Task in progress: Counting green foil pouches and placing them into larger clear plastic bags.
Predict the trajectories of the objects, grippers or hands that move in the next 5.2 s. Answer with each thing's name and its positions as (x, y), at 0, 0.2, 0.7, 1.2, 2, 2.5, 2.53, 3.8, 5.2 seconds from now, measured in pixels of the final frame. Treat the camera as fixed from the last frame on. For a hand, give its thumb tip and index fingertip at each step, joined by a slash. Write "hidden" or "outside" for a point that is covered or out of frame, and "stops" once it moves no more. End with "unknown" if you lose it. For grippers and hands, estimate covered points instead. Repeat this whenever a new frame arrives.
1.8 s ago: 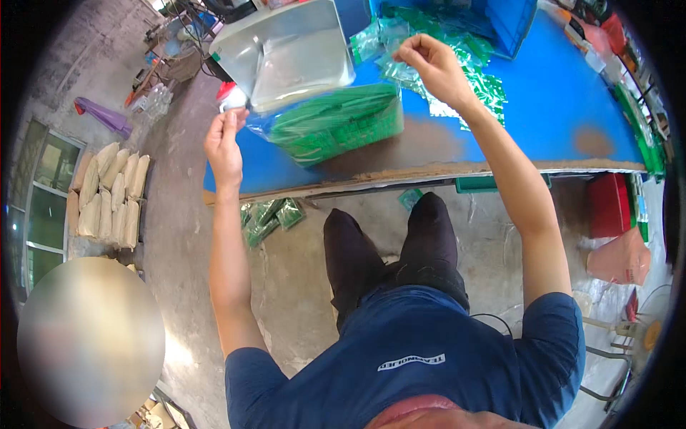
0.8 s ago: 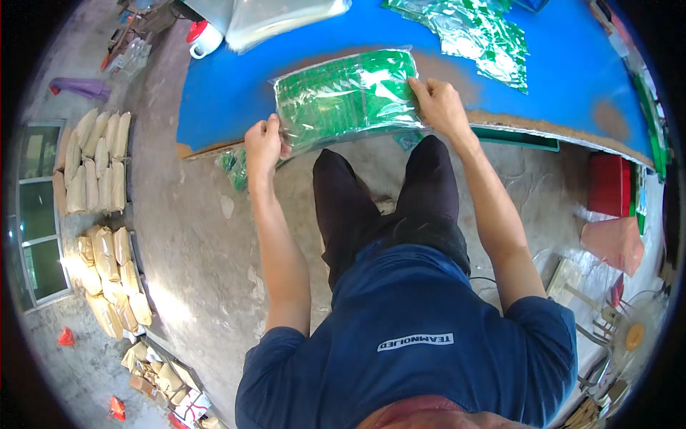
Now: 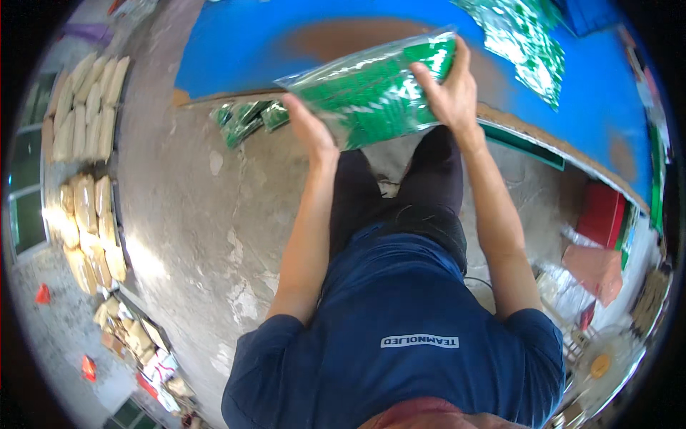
clear bag filled with green pouches: (375, 94) (381, 110) (237, 160) (251, 137) stops
pile of loose green pouches: (520, 43) (520, 43) (520, 43) (499, 6) (505, 48) (504, 47) (505, 50) (508, 42) (511, 45)
left hand: (293, 95)/(302, 86) (298, 107)/(328, 99) (230, 180)/(244, 175) (318, 148)/(339, 152) outside outside outside (377, 122)/(377, 122) (372, 115)/(368, 100)
right hand: (411, 68)/(460, 38) (410, 90)/(447, 60) (515, 56)/(534, 46) (458, 12)/(485, 1) (455, 47)/(477, 23) (455, 47)/(477, 25) (455, 47)/(477, 25) (485, 15)/(488, 14) (416, 64)/(420, 41)

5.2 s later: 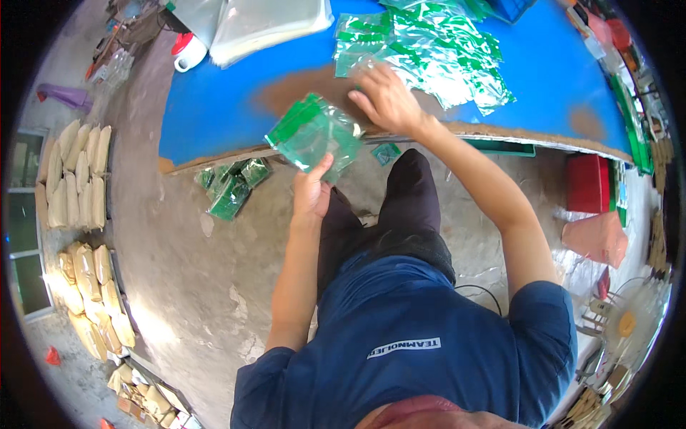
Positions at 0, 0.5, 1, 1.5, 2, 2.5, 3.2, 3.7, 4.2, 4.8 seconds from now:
stack of green foil pouches: (314, 135) (294, 143) (305, 149) (310, 165) (351, 142) (350, 143) (345, 147) (324, 145) (333, 148) (324, 157)
left hand: (328, 158)/(323, 145) (301, 164)/(297, 149) (309, 171)/(304, 154) (314, 191)/(311, 169) (354, 170)/(351, 152) (352, 165)/(355, 151) (353, 168)/(351, 148) (327, 169)/(329, 150) (336, 176)/(333, 153) (325, 179)/(326, 156)
right hand: (355, 102)/(354, 79) (363, 129)/(354, 115) (336, 81)/(341, 63) (402, 84)/(414, 60) (418, 97)/(419, 83) (401, 103)/(398, 85) (389, 134)/(385, 125) (378, 125)/(378, 104) (382, 94)/(379, 79) (377, 124)/(382, 117)

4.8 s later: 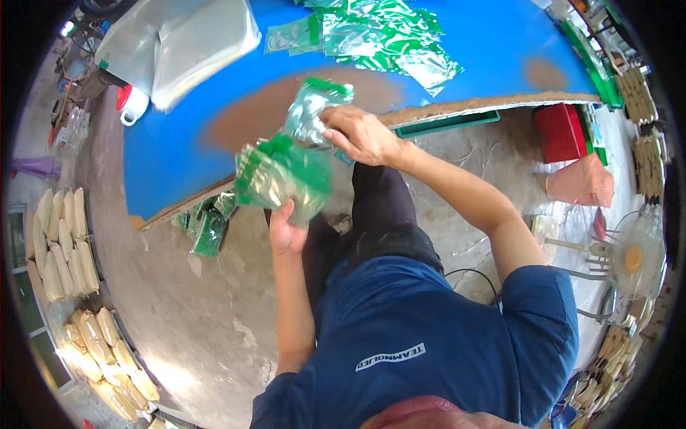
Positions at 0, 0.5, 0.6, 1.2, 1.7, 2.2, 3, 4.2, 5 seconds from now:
stack of green foil pouches: (283, 177) (284, 162) (288, 161) (275, 173) (257, 184) (258, 182) (291, 173) (273, 176) (285, 172)
left hand: (288, 199)/(286, 176) (291, 194)/(287, 172) (290, 193)/(287, 172) (277, 204)/(281, 183) (264, 209)/(259, 189) (266, 211)/(264, 193) (287, 203)/(290, 181) (271, 206)/(272, 187) (273, 205)/(282, 183)
right hand: (325, 132)/(331, 124) (322, 143)/(317, 128) (319, 124)/(321, 121) (289, 140)/(290, 128) (265, 140)/(279, 140) (260, 126)/(279, 127) (333, 87)/(353, 63) (317, 124)/(323, 80) (379, 86)/(394, 73)

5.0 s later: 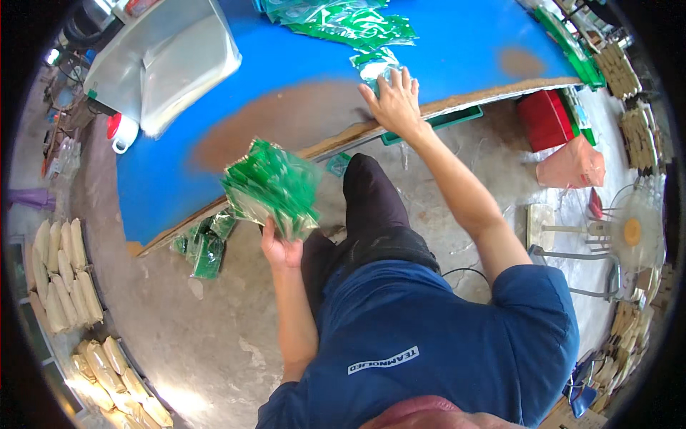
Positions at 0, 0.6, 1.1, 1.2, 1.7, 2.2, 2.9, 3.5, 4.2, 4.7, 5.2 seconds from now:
stack of green foil pouches: (272, 189) (271, 187) (247, 121) (248, 121) (251, 113) (255, 108) (271, 118) (305, 134) (310, 147) (338, 105) (348, 101)
left hand: (263, 222)/(271, 200) (280, 207)/(272, 186) (266, 148)/(237, 117) (269, 149)/(234, 114) (272, 145)/(248, 112) (259, 130)/(217, 114) (288, 150)/(230, 111) (302, 162)/(262, 107) (259, 122)/(263, 110) (177, 89)/(171, 96) (183, 84)/(180, 89)
right hand: (354, 96)/(368, 81) (271, 194)/(270, 129) (272, 143)/(272, 89) (271, 148)/(265, 94) (272, 146)/(266, 89) (262, 129)/(270, 88) (286, 126)/(286, 90) (300, 150)/(280, 104) (311, 152)/(304, 122) (360, 85)/(343, 84) (363, 82)/(350, 81)

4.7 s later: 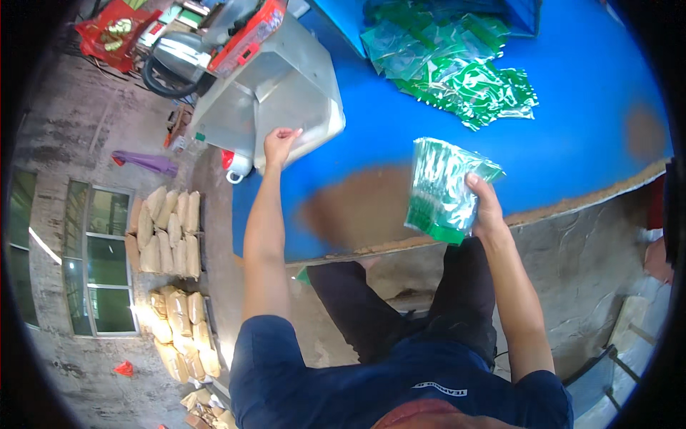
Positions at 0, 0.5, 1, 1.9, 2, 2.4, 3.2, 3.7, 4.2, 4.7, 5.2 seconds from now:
stack of green foil pouches: (447, 189) (450, 187) (453, 181) (424, 215) (416, 183) (388, 238) (380, 234) (368, 212) (365, 207) (343, 205) (342, 219)
large clear plastic bag: (298, 113) (310, 113) (298, 121) (380, 178) (392, 182) (411, 225) (407, 230) (390, 203) (388, 229) (352, 237) (352, 238)
left hand: (298, 126)/(292, 130) (304, 121)/(302, 124) (295, 126)/(289, 131) (413, 190)/(404, 196) (442, 209)/(432, 212) (443, 171)/(460, 139) (324, 221)/(347, 200) (331, 204)/(352, 193) (328, 217)/(340, 211) (349, 215)/(342, 185) (352, 236)/(340, 207)
right hand: (471, 172)/(458, 160) (473, 173)/(465, 158) (477, 164)/(464, 157) (410, 176)/(412, 176) (411, 181)/(405, 170) (367, 200)/(370, 170) (373, 212)/(375, 207) (424, 170)/(382, 179) (385, 231)/(383, 231) (390, 228)/(386, 219) (422, 61)/(445, 35)

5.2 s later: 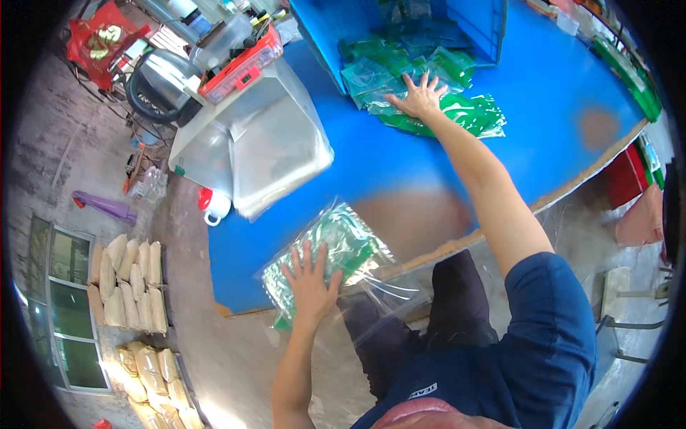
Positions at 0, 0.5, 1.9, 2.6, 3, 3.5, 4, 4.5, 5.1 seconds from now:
pile of loose green pouches: (423, 97) (429, 130) (427, 144) (434, 151) stops
stack of green foil pouches: (327, 255) (261, 263) stops
large clear plastic bag: (338, 273) (274, 277) stops
stack of green foil pouches: hidden hidden hidden (364, 277) (367, 273) (372, 270) (388, 270) (396, 269) (382, 276)
right hand: (385, 96)/(404, 70) (408, 130)/(411, 93) (374, 183)/(360, 163) (382, 264)/(373, 243) (397, 267)/(391, 257) (426, 205)/(430, 185) (454, 197)/(449, 180) (437, 196)/(420, 182) (434, 225)/(423, 210)

